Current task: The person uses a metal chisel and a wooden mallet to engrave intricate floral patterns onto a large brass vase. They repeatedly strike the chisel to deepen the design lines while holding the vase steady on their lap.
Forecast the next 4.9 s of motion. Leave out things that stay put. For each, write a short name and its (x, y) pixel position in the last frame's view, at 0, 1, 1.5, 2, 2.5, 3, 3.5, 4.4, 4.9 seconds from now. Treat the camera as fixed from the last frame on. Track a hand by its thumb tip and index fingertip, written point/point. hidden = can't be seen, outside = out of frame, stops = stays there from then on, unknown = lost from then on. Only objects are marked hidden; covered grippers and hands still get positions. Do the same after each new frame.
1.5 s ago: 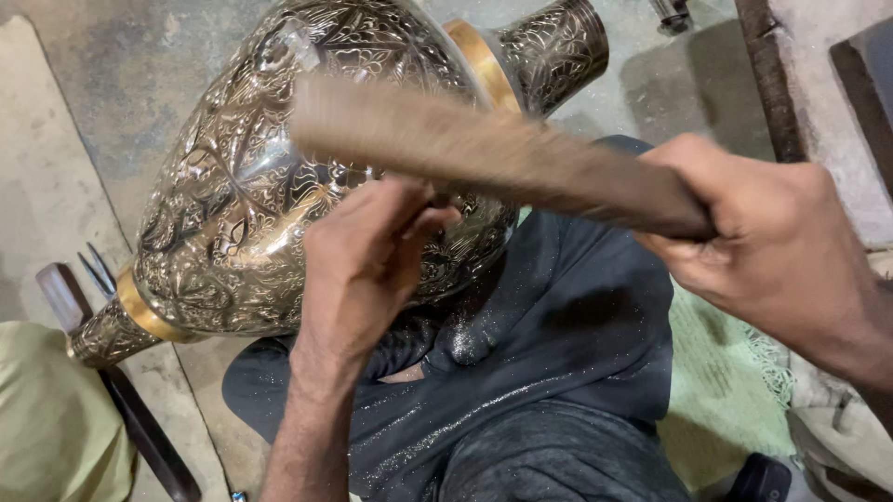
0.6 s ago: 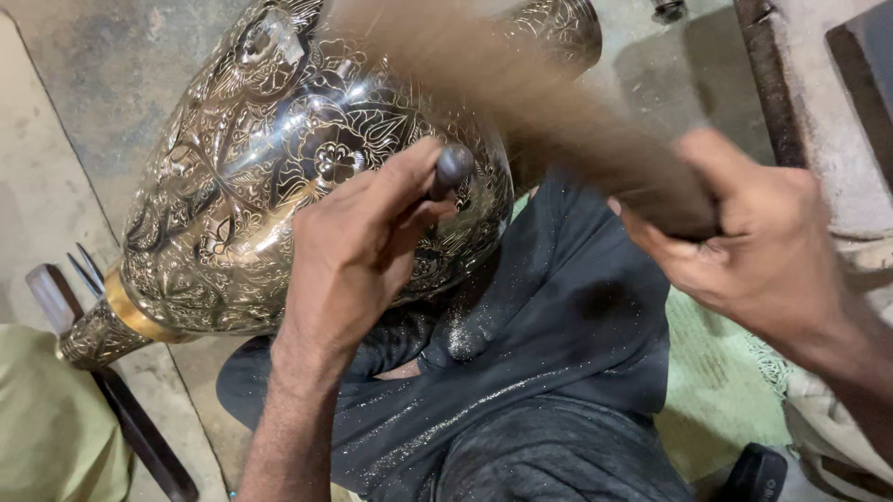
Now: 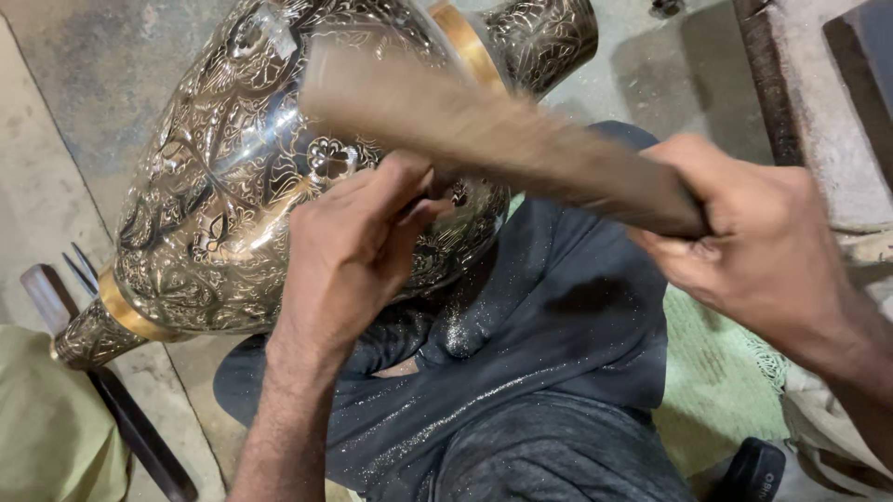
flat wooden mallet stick: (505, 144) (574, 127) (569, 143) (569, 134) (551, 125) (603, 102) (640, 68) (620, 97) (703, 48)
dark metal chisel: (441, 179) (278, 133) (405, 121) (460, 125) (464, 126) (468, 127) (471, 129) (465, 123) (457, 123)
left hand: (429, 208)/(448, 155) (331, 152)/(285, 111) (408, 151)/(414, 92) (431, 167)/(452, 87) (437, 172)/(456, 119) (422, 182)/(455, 100) (438, 178)/(462, 113) (435, 175)/(455, 93) (424, 174)/(446, 97)
right hand: (635, 225)/(639, 182) (615, 241)/(635, 204) (638, 219)/(652, 188) (660, 187)/(666, 149) (669, 154)/(674, 126) (672, 152)/(682, 111) (649, 168)/(656, 147) (664, 174)/(666, 138) (669, 149)/(675, 134)

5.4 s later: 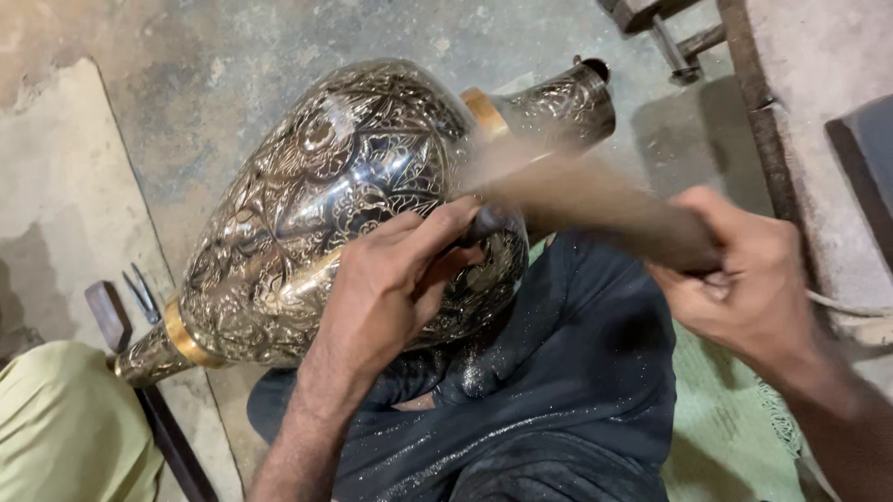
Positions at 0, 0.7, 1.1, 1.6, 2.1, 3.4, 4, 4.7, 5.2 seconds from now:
flat wooden mallet stick: (597, 206) (584, 191) (556, 194) (709, 147) (557, 203) (751, 118) (538, 199) (537, 200) (686, 141)
dark metal chisel: (483, 223) (474, 222) (469, 219) (476, 216) (474, 227) (475, 221) hidden hidden (445, 218)
left hand: (457, 259)/(475, 209) (452, 250)/(468, 199) (448, 245)/(467, 199) (445, 251)/(466, 199) (453, 249)/(475, 210) (450, 255)/(464, 204) (448, 252)/(458, 213) (438, 253)/(452, 214) (422, 253)/(443, 201)
right hand: (656, 251)/(664, 225) (658, 252)/(667, 227) (647, 235)/(647, 218) (624, 234)/(642, 227) (652, 260)/(644, 223) (638, 219)/(652, 210) (658, 237)/(647, 206) (653, 234)/(641, 212) (633, 224)/(658, 216)

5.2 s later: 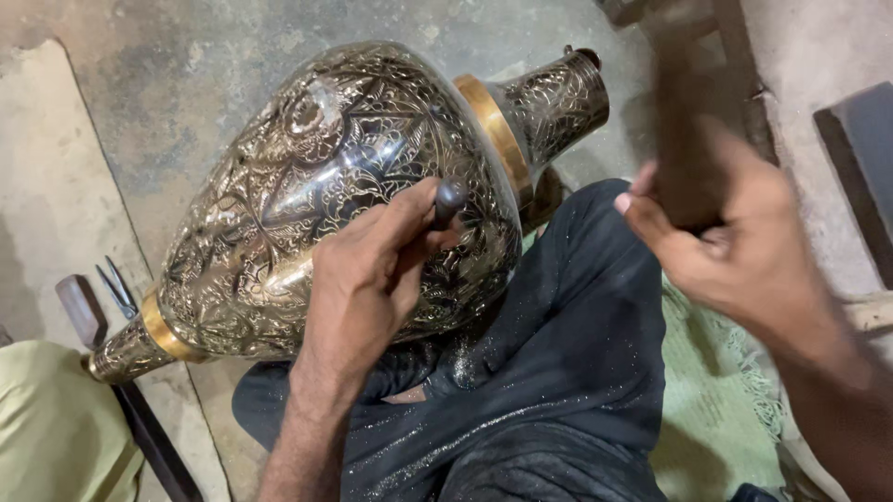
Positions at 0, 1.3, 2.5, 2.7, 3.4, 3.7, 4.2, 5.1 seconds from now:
flat wooden mallet stick: (687, 125) (561, 121) (705, 284) (734, 293) (636, 288) (668, 288) (601, 246) (458, 148)
dark metal chisel: (445, 204) (436, 204) (541, 251) (540, 252) (543, 268) (543, 270) (373, 177) (355, 254)
left hand: (421, 240)/(445, 186) (436, 232)/(434, 187) (516, 246)/(556, 227) (514, 245)/(558, 230) (508, 273)/(569, 247) (506, 276)/(555, 257) (387, 196)/(365, 139) (388, 243)/(344, 235)
right hand: (633, 209)/(657, 201) (671, 203)/(653, 167) (581, 327)/(594, 330) (589, 326)/(610, 324) (574, 329)/(597, 330) (575, 327)/(602, 329) (608, 326)/(618, 286) (623, 114)/(611, 77)

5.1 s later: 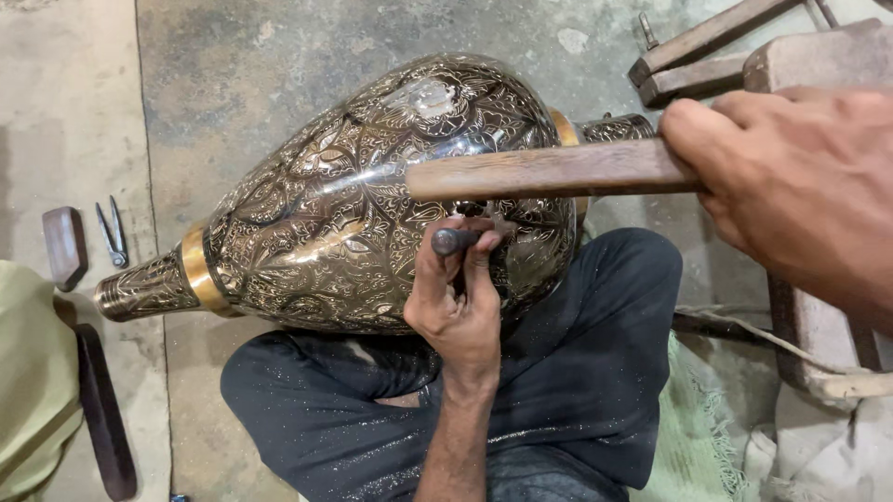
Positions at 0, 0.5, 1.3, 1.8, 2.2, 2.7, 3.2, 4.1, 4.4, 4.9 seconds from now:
flat wooden mallet stick: (558, 172) (494, 223) (433, 252) (465, 240) (460, 237) (500, 166) (375, 279) (526, 217) (518, 194) (515, 252)
dark metal chisel: (455, 240) (452, 274) (453, 283) (454, 288) (452, 282) (444, 248) (452, 259) (465, 276) (470, 246) (476, 224)
left hand: (484, 238)/(456, 219) (464, 250)/(459, 248) (467, 254)/(476, 262) (465, 252)/(462, 247) (467, 252)/(466, 238) (469, 246)/(452, 222) (478, 264)/(462, 252) (483, 241)/(481, 247) (482, 235)/(478, 226) (477, 256)/(471, 238)
right hand: (714, 171)/(711, 143) (640, 206)/(617, 158) (659, 196)/(637, 152) (646, 178)/(638, 147) (638, 198)/(615, 154) (665, 154)/(673, 123) (647, 192)/(596, 137) (687, 201)/(668, 162) (654, 145)/(665, 123) (705, 190)/(689, 156)

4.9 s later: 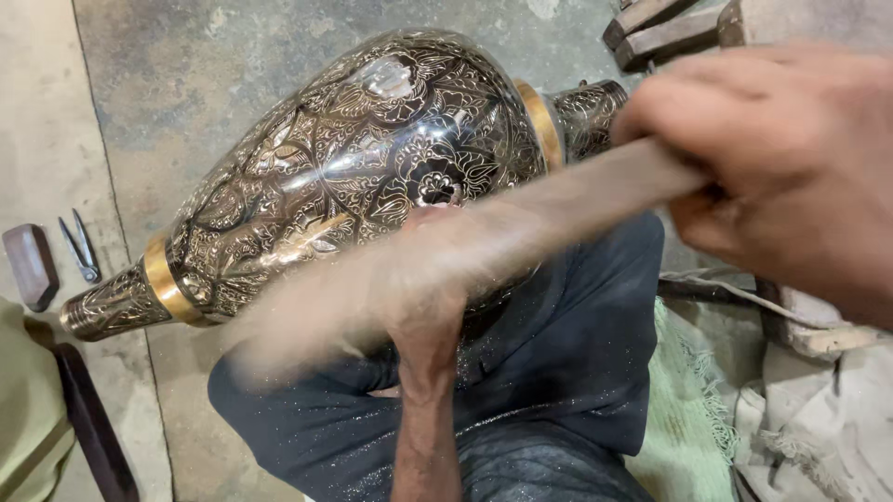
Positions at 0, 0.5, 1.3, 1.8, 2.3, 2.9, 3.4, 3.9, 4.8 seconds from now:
flat wooden mallet stick: (474, 244) (642, 176) (651, 230) (588, 218) (586, 224) (674, 229) (651, 224) (574, 242) (597, 221)
dark metal chisel: (435, 215) (439, 188) (485, 217) (507, 219) (496, 230) (514, 233) (519, 237) (514, 234) (506, 230)
left hand: (444, 247)/(436, 229) (444, 212)/(446, 162) (451, 222)/(484, 193) (470, 219)/(510, 209) (473, 223)/(507, 203) (473, 225)/(512, 214) (475, 237)/(518, 217) (478, 246)/(502, 238) (474, 231)/(505, 223)
right hand: (664, 167)/(645, 133) (630, 307)/(652, 274) (645, 310)/(670, 266) (632, 306)/(656, 282) (639, 307)/(667, 238) (630, 307)/(663, 227) (645, 311)/(656, 231) (635, 295)/(659, 247) (657, 279)/(667, 246)

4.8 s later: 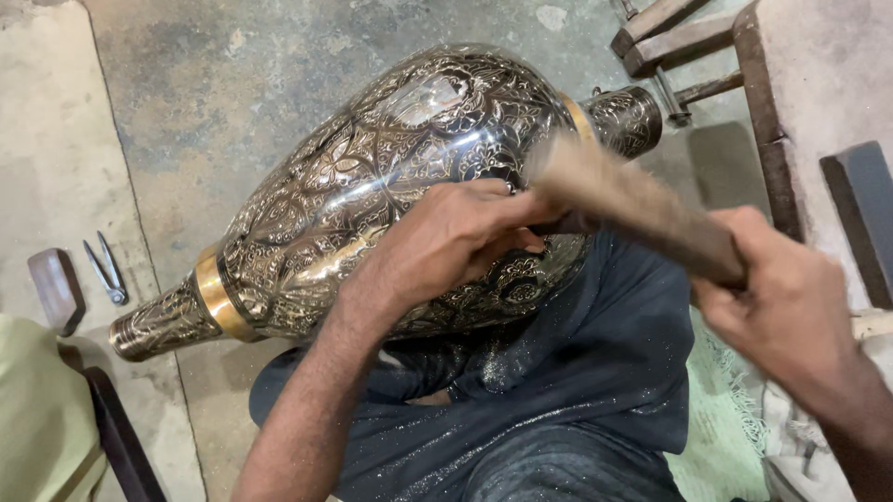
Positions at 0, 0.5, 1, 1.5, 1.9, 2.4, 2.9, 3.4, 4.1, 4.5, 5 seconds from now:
flat wooden mallet stick: (638, 212) (692, 227) (626, 172) (582, 173) (601, 146) (551, 187) (523, 175) (506, 177) (509, 221) (554, 159) (597, 202)
dark metal chisel: (561, 223) (551, 224) (503, 202) (505, 207) (506, 211) hidden hidden hidden hidden (501, 213) hidden
left hand: (527, 227)/(561, 216) (506, 230)/(550, 208) (506, 227)/(503, 177) (513, 219)/(510, 194) (518, 223)/(516, 186) (505, 217)/(504, 211) (507, 220)/(492, 199) (509, 226)/(514, 216) (498, 239)/(507, 226) (505, 222)/(512, 195) (507, 240)/(519, 227)
right hand: (702, 263)/(710, 231) (714, 257)/(732, 222) (729, 214)/(719, 182) (757, 195)/(710, 151) (729, 176)/(711, 133) (720, 194)/(688, 145) (723, 210)/(696, 168) (708, 206)/(673, 148) (676, 180)/(643, 146) (708, 167)/(699, 133) (766, 202)/(722, 147)

